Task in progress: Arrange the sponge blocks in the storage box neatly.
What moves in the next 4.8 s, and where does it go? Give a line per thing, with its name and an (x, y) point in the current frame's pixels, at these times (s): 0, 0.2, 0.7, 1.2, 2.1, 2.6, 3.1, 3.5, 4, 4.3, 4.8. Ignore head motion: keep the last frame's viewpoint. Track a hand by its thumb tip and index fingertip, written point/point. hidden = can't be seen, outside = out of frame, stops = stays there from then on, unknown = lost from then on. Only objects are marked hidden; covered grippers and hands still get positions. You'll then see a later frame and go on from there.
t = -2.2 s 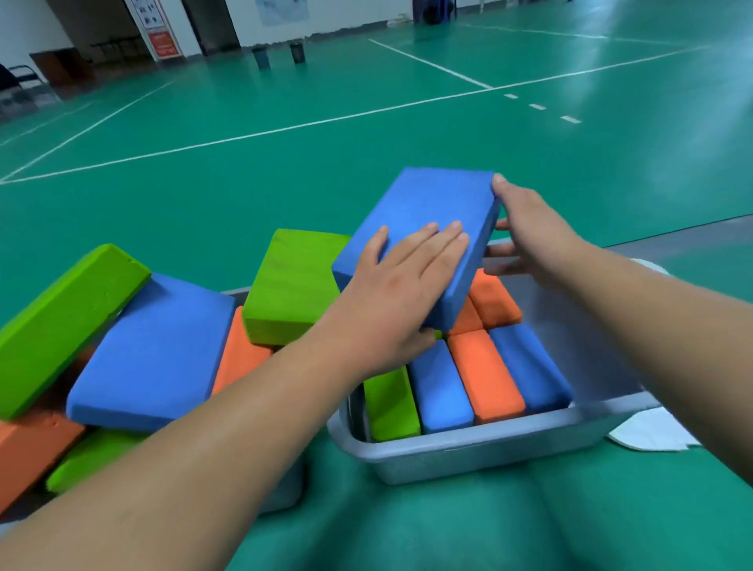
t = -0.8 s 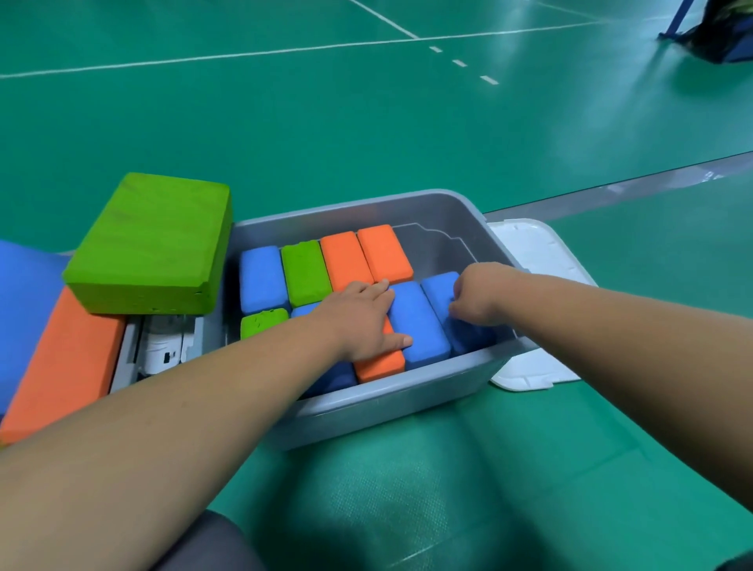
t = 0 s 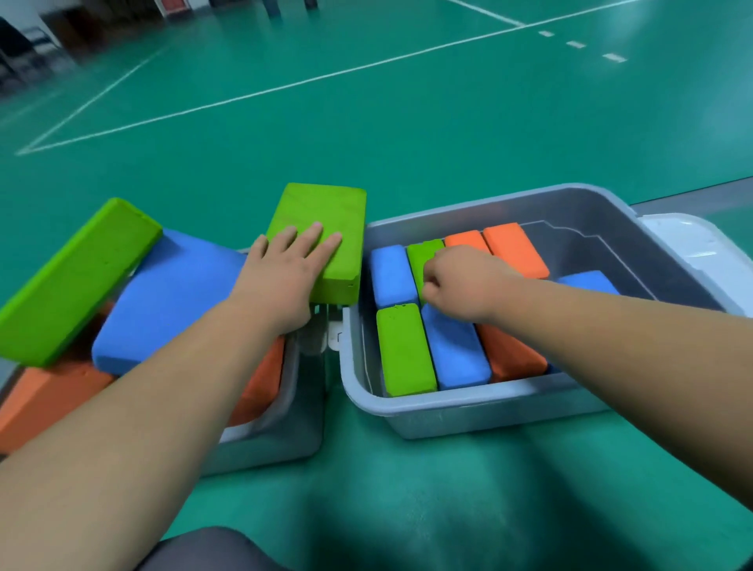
green sponge block: (324, 235) (320, 236) (432, 193) (518, 211) (574, 212) (546, 239) (543, 236) (551, 241) (551, 241) (551, 241) hidden
green sponge block: (77, 280) (77, 280) (77, 280) (77, 280) (77, 280) (77, 280) (77, 280) (77, 280) (77, 280) (77, 280) outside
left hand: (304, 308)/(335, 230) (311, 304)/(332, 229) (439, 239)/(407, 176) (516, 287)/(545, 263) (523, 340)/(521, 297) (521, 339)/(522, 297) (498, 336)/(504, 291) (413, 314)/(398, 294) (211, 332)/(229, 322) outside/(18, 282) outside
right hand: (432, 285)/(444, 295) (417, 281)/(430, 297) (444, 186)/(460, 159) (557, 208)/(615, 152) (589, 197)/(613, 147) (566, 253)/(570, 228) (558, 260)/(559, 259) (470, 286)/(468, 297) (327, 304)/(331, 317) (94, 237)/(111, 260) (43, 226)/(113, 182)

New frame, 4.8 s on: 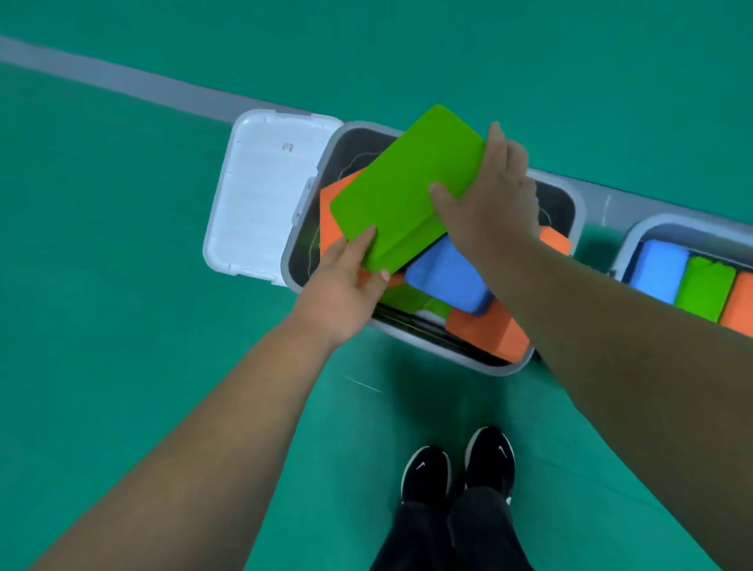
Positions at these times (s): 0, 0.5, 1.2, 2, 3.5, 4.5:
green sponge block: (409, 188) (408, 179) (405, 194) (415, 172) (332, 139) (325, 143)
orange sponge block: (338, 218) (338, 218) (353, 239) (357, 238) (335, 202) (283, 250)
blue sponge block: (449, 277) (449, 277) (449, 277) (449, 277) (449, 277) (438, 261)
left hand: (385, 275)/(371, 230) (382, 254)/(381, 215) (321, 273)/(336, 233) (333, 252)/(327, 255) (288, 160)/(298, 172) (404, 278)/(395, 248)
right hand: (433, 184)/(497, 130) (437, 180)/(492, 132) (421, 168)/(481, 147) (445, 166)/(507, 166) (384, 124)/(426, 122) (424, 195)/(429, 188)

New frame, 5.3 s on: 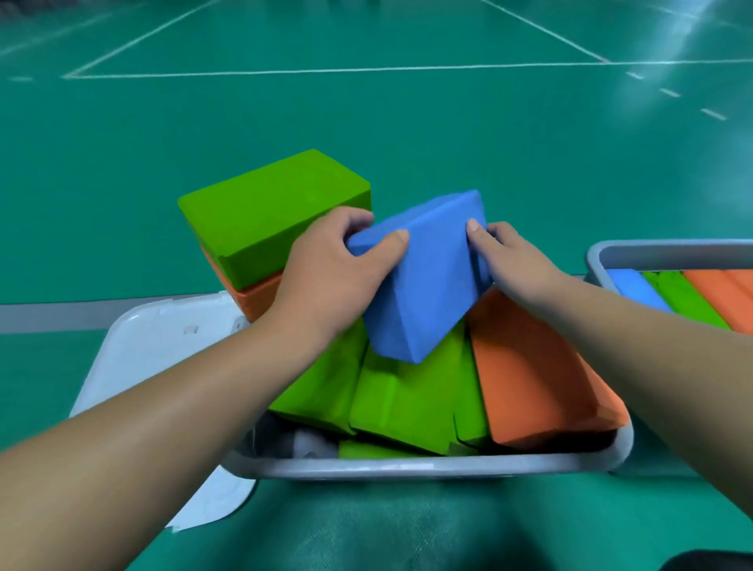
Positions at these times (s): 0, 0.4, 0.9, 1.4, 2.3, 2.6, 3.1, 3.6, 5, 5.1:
blue sponge block: (424, 273) (375, 146) (276, 165) (292, 197) stops
green sponge block: (409, 394) (409, 394) (409, 394) (409, 394) (421, 356) (428, 223) (309, 74) (256, 99) (294, 168) (294, 168)
orange sponge block: (539, 374) (539, 374) (539, 374) (539, 374) (539, 374) (539, 374) (539, 374) (539, 374) (546, 327) (539, 310)
left hand: (404, 233)/(379, 223) (314, 97)/(287, 94) (184, 141)/(201, 185) (354, 192)/(352, 193) (433, 385)/(366, 314) (418, 173)/(388, 174) outside/(184, 77) (204, 75)/(159, 103) (408, 407)/(411, 389) (404, 407)/(403, 393)
right hand: (468, 218)/(475, 238) (456, 158)/(460, 172) (358, 182)/(361, 132) (426, 240)/(422, 228) (449, 303)/(449, 300) (479, 174)/(469, 180) (436, 91)/(440, 113) (361, 163)/(379, 107) (513, 250)/(521, 227) (511, 237)/(522, 205)

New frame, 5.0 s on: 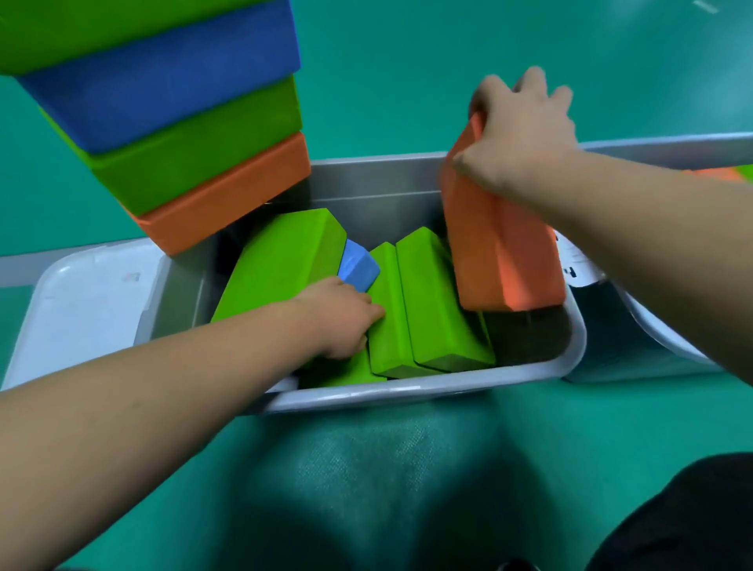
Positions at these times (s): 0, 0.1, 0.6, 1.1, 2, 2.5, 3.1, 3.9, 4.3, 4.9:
orange sponge block: (500, 230) (492, 208) (494, 203) (501, 181) (446, 221) (466, 236) (480, 242) (455, 256) stops
green sponge block: (389, 312) (389, 312) (394, 316) (388, 288) (323, 252) (264, 245) (259, 262) (284, 276) (286, 283) (284, 274)
blue sponge block: (358, 266) (358, 266) (358, 266) (358, 266) hidden hidden hidden (367, 257) (375, 261) (370, 263)
left hand: (365, 335)/(368, 318) (360, 335)/(360, 322) (453, 307)/(407, 302) (478, 310)/(409, 302) (303, 215)/(316, 188) (367, 282)/(408, 252) (405, 309)/(404, 288) (315, 329)/(310, 200) (321, 327)/(295, 206) (311, 319)/(283, 180)
right hand: (470, 148)/(480, 119) (466, 130)/(479, 88) (462, 135)/(507, 92) (464, 125)/(496, 93) (428, 195)/(472, 147) (442, 230)/(484, 168) (460, 205)/(481, 162) (370, 294)/(367, 264) (351, 254)/(374, 260) (358, 239)/(369, 247)

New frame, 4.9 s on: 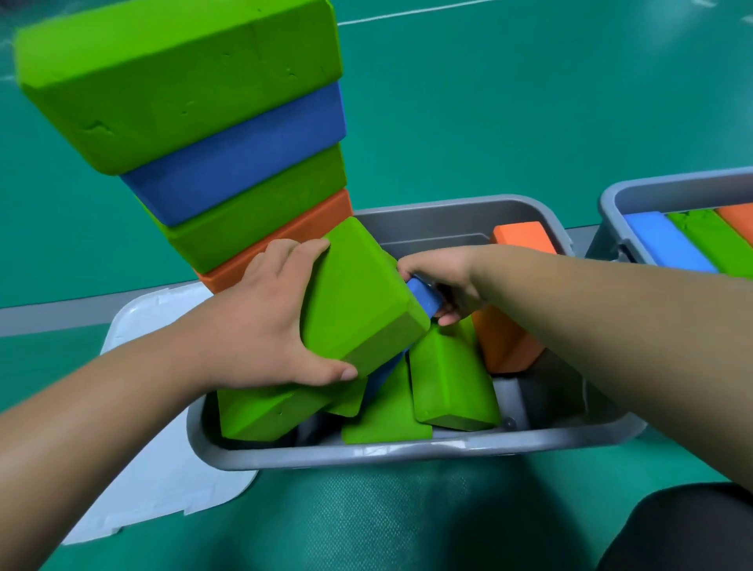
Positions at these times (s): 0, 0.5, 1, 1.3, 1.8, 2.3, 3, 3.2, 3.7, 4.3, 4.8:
orange sponge block: (515, 306) (515, 306) (515, 306) (515, 306) (515, 306) (515, 306) (515, 306) (515, 306) (487, 365) (486, 313) (481, 314)
green sponge block: (329, 330) (309, 339) (267, 370) (258, 343) stops
green sponge block: (347, 398) (372, 321) (342, 340) (319, 290) stops
blue sponge block: (412, 316) (421, 308) (395, 315) (387, 335) (386, 329) (391, 332) (370, 320) (370, 348) (353, 353) (377, 349) (375, 350)
green sponge block: (451, 377) (451, 377) (451, 377) (451, 377) (452, 367) (471, 368) (473, 319) (470, 275) (439, 316) stops
left hand: (356, 378)/(330, 241) (355, 357)/(308, 252) (357, 350)/(321, 267) (417, 305)/(424, 240) (395, 304)/(416, 260) (398, 305)/(415, 263) (432, 325)/(423, 274) (447, 345)/(430, 294) (396, 379)/(424, 305) (415, 379)/(428, 300) (410, 375)/(427, 300)
right hand: (398, 288)/(409, 293) (403, 257)/(419, 260) (404, 223)/(432, 259) (434, 262)/(427, 268) (440, 301)/(423, 277) (439, 308)/(442, 291) (467, 248)/(508, 245) (473, 230)/(517, 205) (493, 290)/(497, 295) (489, 301)/(509, 250) (477, 291)/(514, 251)

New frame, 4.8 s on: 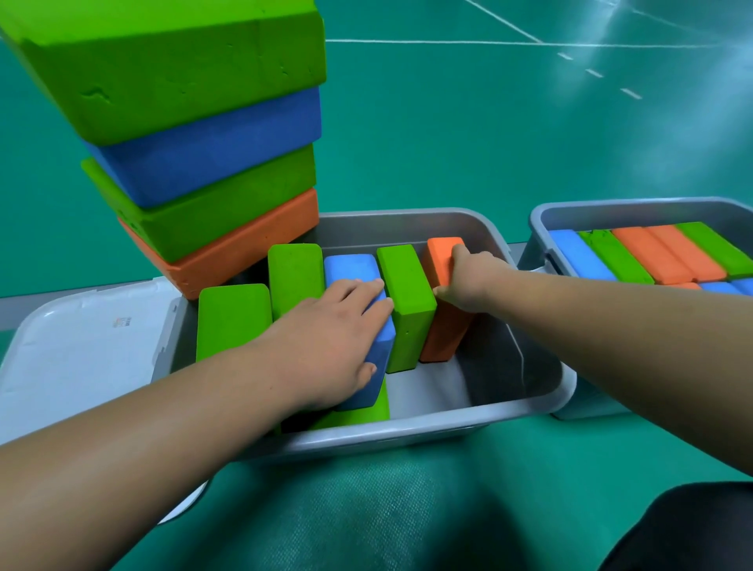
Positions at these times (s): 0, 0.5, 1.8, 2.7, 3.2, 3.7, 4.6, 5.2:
orange sponge block: (445, 300) (445, 276) stops
blue sponge block: (361, 324) (358, 323) (356, 323) (369, 299) (369, 299) (369, 299) (369, 299) (365, 339)
green sponge block: (407, 304) (403, 311) (490, 312) (486, 341) (486, 343) (478, 353) (487, 352) (471, 367)
left hand: (381, 359)/(395, 290) (371, 358)/(392, 292) (410, 338)/(380, 298) (433, 344)/(432, 329) (504, 356)/(447, 337) (494, 371)/(447, 362) (481, 368)/(452, 370) (346, 354)/(339, 330)
right hand: (433, 289)/(462, 255) (391, 285)/(412, 261) (469, 274)/(466, 214) (452, 317)/(467, 287) (459, 294)/(495, 307) (445, 308)/(492, 308) (462, 307)/(485, 297) (329, 285)/(377, 272)

